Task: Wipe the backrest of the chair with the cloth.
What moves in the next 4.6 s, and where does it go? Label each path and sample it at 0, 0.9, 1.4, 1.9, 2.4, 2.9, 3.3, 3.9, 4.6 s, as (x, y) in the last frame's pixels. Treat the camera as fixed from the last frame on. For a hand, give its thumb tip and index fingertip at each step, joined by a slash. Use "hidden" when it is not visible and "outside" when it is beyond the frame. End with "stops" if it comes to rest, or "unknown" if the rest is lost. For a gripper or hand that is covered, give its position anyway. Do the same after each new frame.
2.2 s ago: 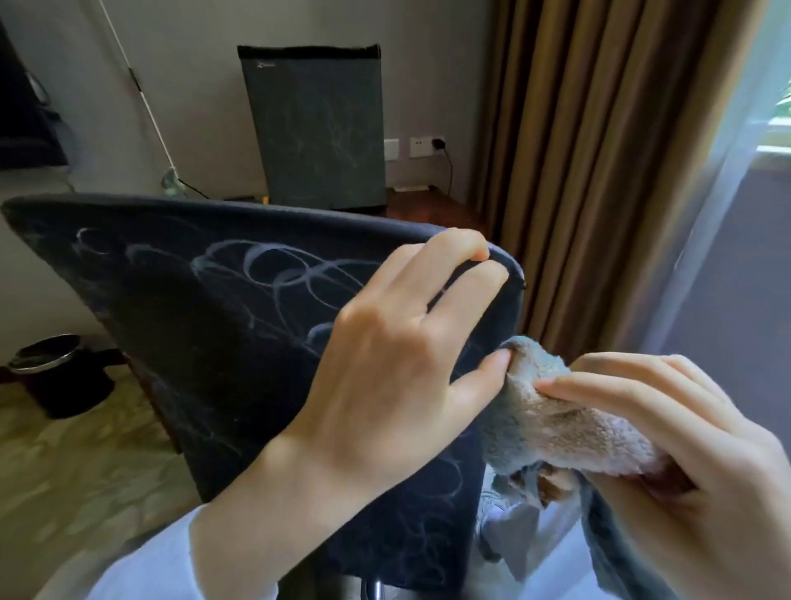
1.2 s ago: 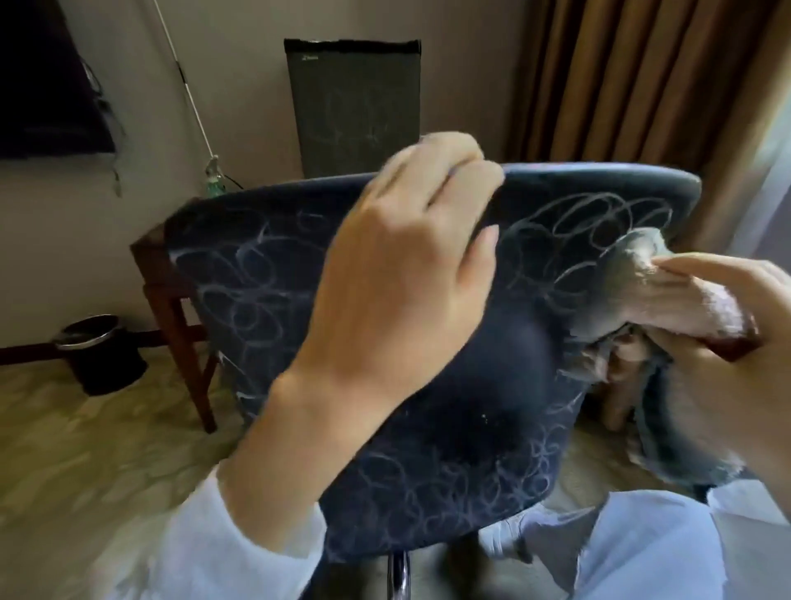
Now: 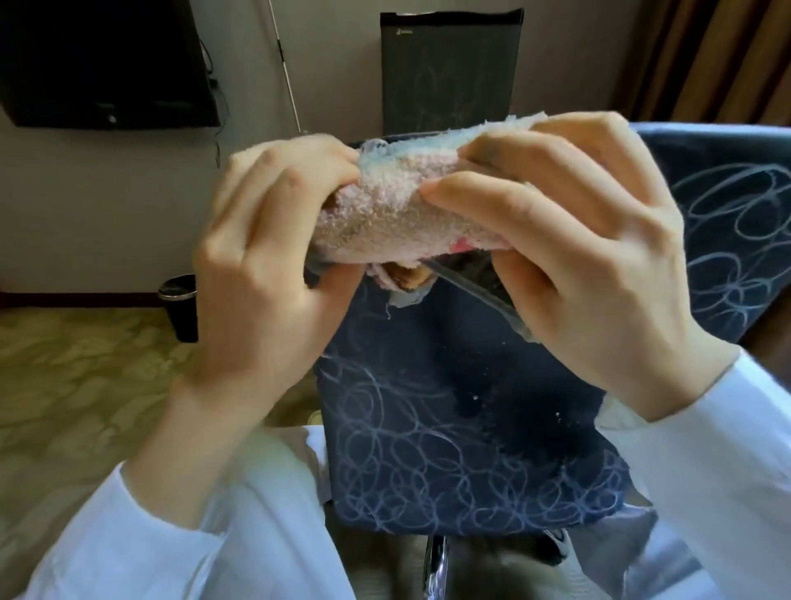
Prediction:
pink and grey cloth: (414, 210) (415, 417) (432, 159) (416, 376) (325, 183) (350, 394) (287, 248) (343, 425) (339, 263)
left hand: (361, 201)/(334, 168) (385, 441)/(396, 405) (394, 168)/(398, 98) (383, 397)/(396, 352) (303, 187)/(285, 133) (321, 393)/(329, 364) (278, 244)/(272, 210) (314, 430)/(331, 399) (308, 255)/(314, 220)
right hand: (496, 187)/(451, 172) (434, 436)/(421, 410) (514, 152)/(475, 101) (442, 380)/(426, 352) (361, 188)/(329, 133) (375, 400)/(348, 375) (334, 259)/(301, 218) (371, 434)/(350, 411) (389, 255)/(365, 228)

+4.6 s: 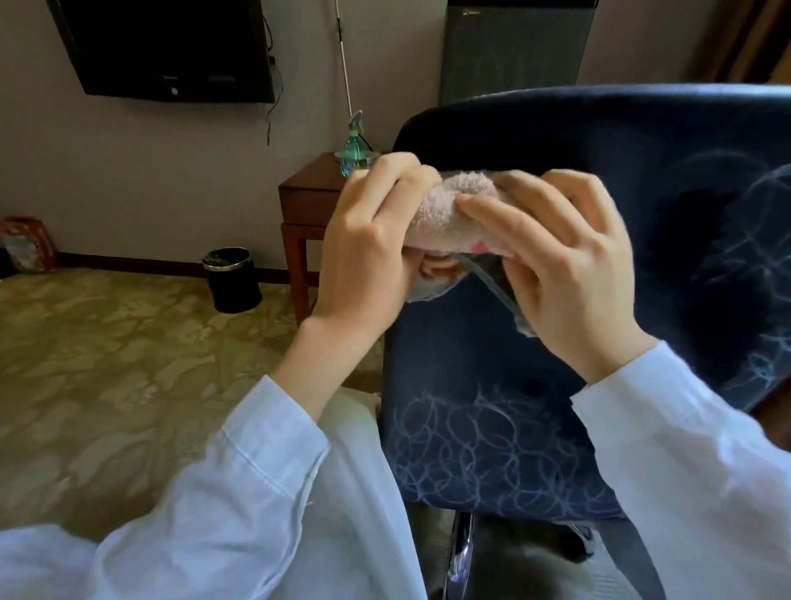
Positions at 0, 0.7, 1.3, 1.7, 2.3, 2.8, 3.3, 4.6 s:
pink and grey cloth: (447, 220) (475, 388) (579, 294) (499, 392) (701, 181) (574, 355) (667, 131) (724, 324)
left hand: (412, 213)/(426, 177) (443, 388)/(459, 360) (529, 272)/(559, 260) (471, 385)/(473, 365) (650, 176)/(673, 134) (535, 340)/(554, 317) (619, 132)/(643, 77) (676, 297)/(704, 291)
right hand: (508, 211)/(480, 186) (497, 398)/(489, 369) (614, 297)/(604, 271) (520, 398)/(509, 379) (749, 195)/(749, 149) (600, 355)/(596, 328) (730, 142)/(723, 86) (747, 337)/(739, 301)

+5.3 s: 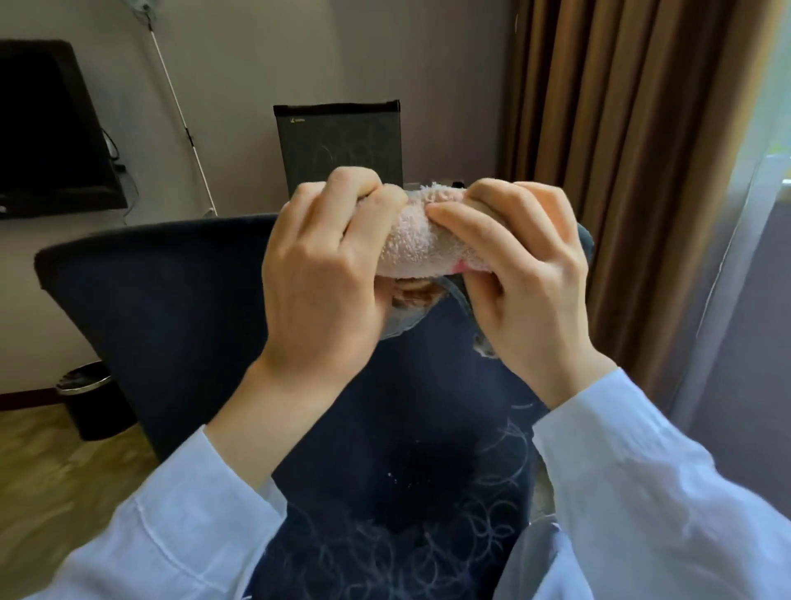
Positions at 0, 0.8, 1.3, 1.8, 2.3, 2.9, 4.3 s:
pink and grey cloth: (426, 241) (450, 348) (528, 329) (495, 437) (538, 287) (485, 437) (585, 249)
left hand: (378, 232)/(385, 195) (405, 330)/(425, 310) (485, 308)/(494, 310) (459, 419)/(471, 420) (478, 267)/(496, 261) (440, 419)/(455, 423) (487, 233)/(507, 228)
right hand: (459, 234)/(450, 196) (474, 349)/(471, 321) (529, 329)/(533, 305) (504, 442)/(501, 418) (545, 282)/(553, 256) (487, 449)/(487, 418) (600, 244)/(598, 212)

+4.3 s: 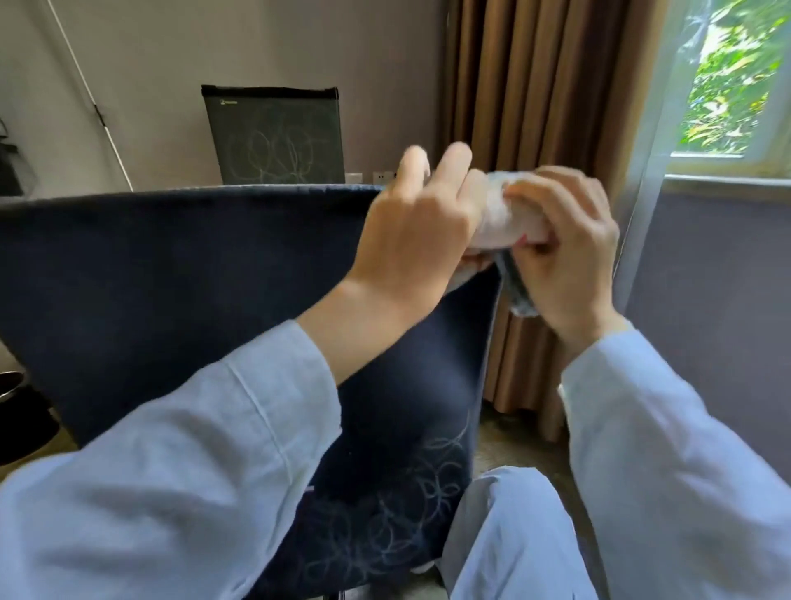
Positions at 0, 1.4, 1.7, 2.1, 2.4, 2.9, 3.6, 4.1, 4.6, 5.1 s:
pink and grey cloth: (504, 220) (463, 382) (438, 276) (390, 446) (356, 509) (223, 371) (268, 522) (225, 460) (275, 567) (129, 484)
left hand: (422, 207)/(439, 202) (425, 374)/(439, 366) (383, 252)/(406, 248) (348, 428)/(368, 426) (312, 518)/(337, 491) (170, 364)/(190, 342) (234, 514)/(255, 500) (177, 448)/(197, 438) (236, 582)/(251, 558) (68, 489)/(92, 463)
right hand: (516, 216)/(514, 189) (472, 387)/(469, 363) (458, 272)/(455, 246) (400, 452)/(398, 429) (370, 515)/(363, 491) (267, 356)/(245, 341) (298, 512)/(287, 494) (261, 447)/(248, 428) (307, 589)/(282, 548) (150, 469)/(129, 459)

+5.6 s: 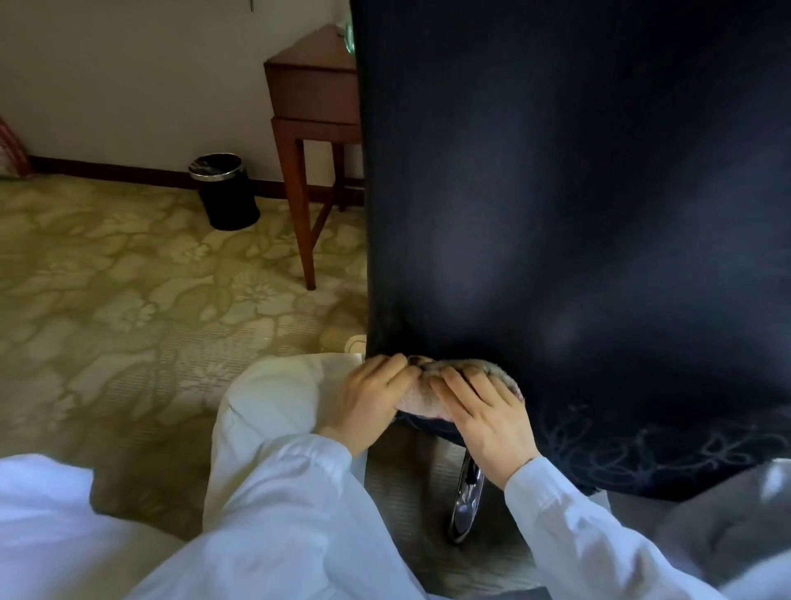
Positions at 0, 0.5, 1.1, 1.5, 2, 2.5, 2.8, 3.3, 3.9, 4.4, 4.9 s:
pink and grey cloth: (430, 390) (362, 248) (430, 366) (394, 298) (370, 307) (475, 353) (615, 275) (550, 414) outside (726, 454) outside
left hand: (396, 405)/(414, 377) (339, 255)/(342, 218) (414, 366)/(417, 348) (371, 298)/(380, 271) (357, 302)/(362, 284) (451, 336)/(465, 325) (553, 246)/(583, 221) (504, 400)/(529, 389) outside (714, 420)/(705, 424) outside
right hand: (462, 406)/(438, 370) (394, 241)/(374, 220) (453, 395)/(432, 354) (422, 317)/(406, 292) (385, 319)/(377, 302) (507, 382)/(495, 338) (712, 284)/(670, 243) (582, 442)/(566, 407) outside (745, 468)/(737, 438) outside

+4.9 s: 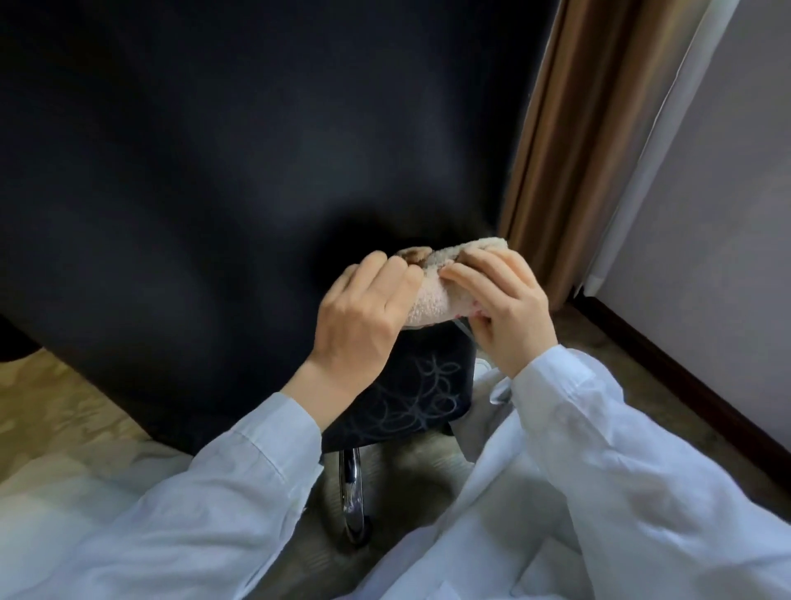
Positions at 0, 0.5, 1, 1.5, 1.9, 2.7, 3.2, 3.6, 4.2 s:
pink and grey cloth: (439, 289) (395, 376) (478, 272) (453, 369) (344, 348) (83, 393) (175, 411) (176, 432) (123, 442)
left hand: (392, 270)/(406, 272) (363, 360)/(374, 362) (427, 256)/(441, 257) (418, 365)/(432, 363) (295, 360)/(318, 337) (83, 436)/(47, 392) (197, 424)/(160, 406) (183, 444)/(157, 423) (129, 449)/(123, 439)
right hand: (465, 286)/(451, 262) (413, 382)/(399, 360) (497, 271)/(479, 250) (464, 377)/(455, 359) (376, 349)/(357, 327) (83, 383)/(85, 377) (180, 409)/(154, 406) (186, 426)/(158, 424) (115, 445)/(102, 431)

